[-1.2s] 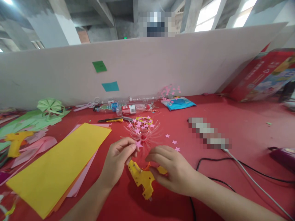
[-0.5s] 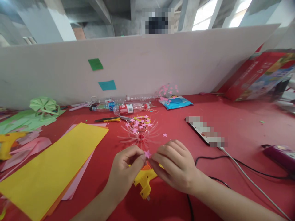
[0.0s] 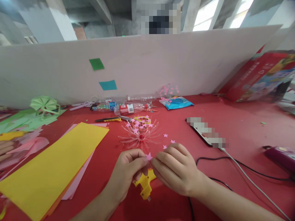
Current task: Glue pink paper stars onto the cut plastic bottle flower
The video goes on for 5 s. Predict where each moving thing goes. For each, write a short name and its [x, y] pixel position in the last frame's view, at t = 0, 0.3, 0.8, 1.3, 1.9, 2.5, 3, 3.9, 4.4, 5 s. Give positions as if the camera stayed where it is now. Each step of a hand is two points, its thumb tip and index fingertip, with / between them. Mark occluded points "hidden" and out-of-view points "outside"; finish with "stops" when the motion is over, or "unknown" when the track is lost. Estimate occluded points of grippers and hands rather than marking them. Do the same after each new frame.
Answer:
cut plastic bottle flower with pink stars: [141, 133] [141, 133] [141, 133] [142, 135] [142, 135] [142, 136] [145, 137] [145, 136] [145, 136] [149, 133]
pink paper star: [149, 157] [153, 152] [150, 151] [147, 154] [147, 154] [147, 152] [147, 154] [146, 149] [146, 150] [148, 146]
left hand: [149, 159]/[145, 168] [128, 139]/[129, 137] [139, 144]/[140, 146] [143, 151]/[147, 154] [144, 153]/[148, 156] [144, 153]/[147, 158] [144, 153]/[145, 157] [144, 148]/[145, 153] [144, 147]/[145, 152] [144, 148]/[147, 141]
right hand: [155, 163]/[152, 164] [159, 156]/[156, 159] [157, 153]/[154, 157] [152, 154]/[151, 160] [154, 154]/[152, 160] [152, 155]/[151, 157] [152, 154]/[152, 159] [150, 151]/[146, 153] [150, 151]/[146, 152] [153, 145]/[151, 150]

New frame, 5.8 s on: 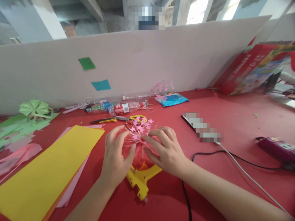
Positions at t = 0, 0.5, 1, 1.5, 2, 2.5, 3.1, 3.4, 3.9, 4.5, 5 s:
cut plastic bottle flower with pink stars: [141, 132] [140, 134] [141, 133] [141, 134] [141, 134] [142, 134] [143, 134] [135, 134] stops
pink paper star: [163, 146] [163, 146] [163, 146] [163, 146] [163, 146] [163, 146] [163, 146] [163, 146] [163, 146] [160, 136] [147, 164]
left hand: [133, 143]/[132, 134] [135, 146]/[135, 134] [136, 147]/[137, 135] [134, 146]/[136, 134] [132, 145]/[134, 134] [131, 144]/[130, 131] [134, 145]/[132, 130] [126, 142]/[123, 125] [122, 143]/[121, 126] [136, 161]/[144, 156] [142, 163]/[144, 172]
right hand: [147, 145]/[142, 139] [148, 143]/[143, 139] [147, 142]/[146, 143] [157, 145]/[156, 150] [147, 154]/[140, 150] [168, 129]/[167, 135] [154, 135]/[153, 132] [151, 138]/[146, 137] [163, 136]/[162, 136] [162, 137]/[162, 139] [148, 160]/[151, 164]

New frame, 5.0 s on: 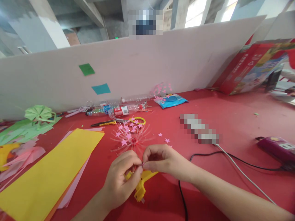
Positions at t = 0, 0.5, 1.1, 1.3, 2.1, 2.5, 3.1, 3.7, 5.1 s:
yellow hot glue gun: [140, 182] [134, 180] [138, 181] [148, 159] [146, 160] [147, 160] [146, 160] [146, 160] [135, 188]
pink paper star: [142, 165] [117, 141] [107, 132] [115, 136] [120, 140] [121, 139] [120, 139] [119, 140] [127, 145]
left hand: [138, 164]/[140, 173] [113, 144]/[116, 146] [105, 135]/[108, 137] [113, 138]/[116, 142] [118, 143]/[121, 149] [118, 143]/[121, 149] [118, 143]/[121, 149] [119, 143]/[121, 148] [125, 146]/[125, 155]
right hand: [143, 162]/[147, 166] [146, 184]/[140, 179] [141, 179]/[138, 175] [143, 166]/[145, 160] [142, 163]/[153, 166] [142, 163]/[154, 167] [142, 163]/[155, 168] [143, 162]/[154, 168] [144, 185]/[141, 179]

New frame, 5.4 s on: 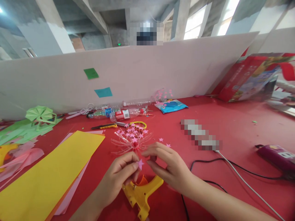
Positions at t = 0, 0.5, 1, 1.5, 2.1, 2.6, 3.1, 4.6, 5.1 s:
pink paper star: [141, 164] [146, 161] [142, 158] [140, 157] [140, 157] [141, 157] [140, 158] [137, 152] [138, 150]
left hand: [139, 162]/[136, 171] [127, 150]/[127, 151] [133, 149]/[134, 149] [137, 154]/[140, 154] [137, 159]/[142, 156] [137, 158]/[141, 158] [137, 159]/[141, 162] [134, 147]/[136, 156] [137, 149]/[136, 155]
right hand: [148, 161]/[142, 161] [152, 160]/[152, 166] [149, 157]/[146, 162] [146, 158]/[145, 163] [146, 158]/[145, 163] [146, 157]/[144, 162] [145, 158]/[143, 159] [146, 156]/[141, 154] [147, 157]/[140, 155]

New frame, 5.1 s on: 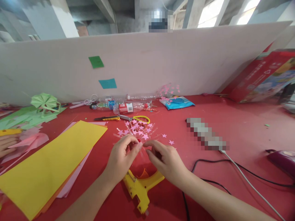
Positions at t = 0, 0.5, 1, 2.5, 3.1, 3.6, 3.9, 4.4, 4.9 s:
left hand: [140, 143]/[139, 148] [137, 141]/[138, 147] [137, 141]/[138, 150] [131, 138]/[132, 127] [133, 140]/[134, 128] [134, 140]/[134, 128] [133, 140]/[133, 128] [127, 136]/[128, 127] [109, 132]/[117, 127]
right hand: [149, 151]/[143, 148] [149, 151]/[142, 149] [145, 157]/[142, 150] [154, 140]/[148, 132] [151, 141]/[147, 138] [151, 142]/[147, 136] [156, 140]/[148, 134] [161, 137]/[154, 133] [169, 132]/[162, 128]

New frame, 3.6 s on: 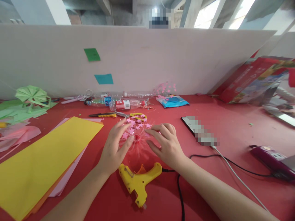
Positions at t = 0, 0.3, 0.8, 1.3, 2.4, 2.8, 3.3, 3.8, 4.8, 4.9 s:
yellow hot glue gun: [137, 182] [137, 182] [137, 182] [137, 182] [137, 182] [137, 182] [137, 182] [134, 185] [152, 158] [154, 157]
pink paper star: hidden hidden hidden hidden [166, 121] [143, 160] [143, 160] [112, 132] [123, 137] [125, 138]
left hand: [132, 136]/[132, 124] [132, 136]/[131, 124] [125, 133]/[126, 123] [107, 127]/[115, 123] [118, 141]/[121, 139] [143, 164]/[143, 171] [140, 159]/[138, 173] [108, 133]/[112, 139] [122, 136]/[124, 143] [122, 137]/[124, 144]
right hand: [149, 138]/[145, 133] [154, 137]/[147, 130] [159, 134]/[153, 129] [167, 129]/[160, 125] [168, 125]/[164, 126] [150, 166]/[145, 163] [149, 161]/[146, 159] [149, 190]/[139, 182] [146, 163]/[149, 160] [146, 162]/[152, 163]

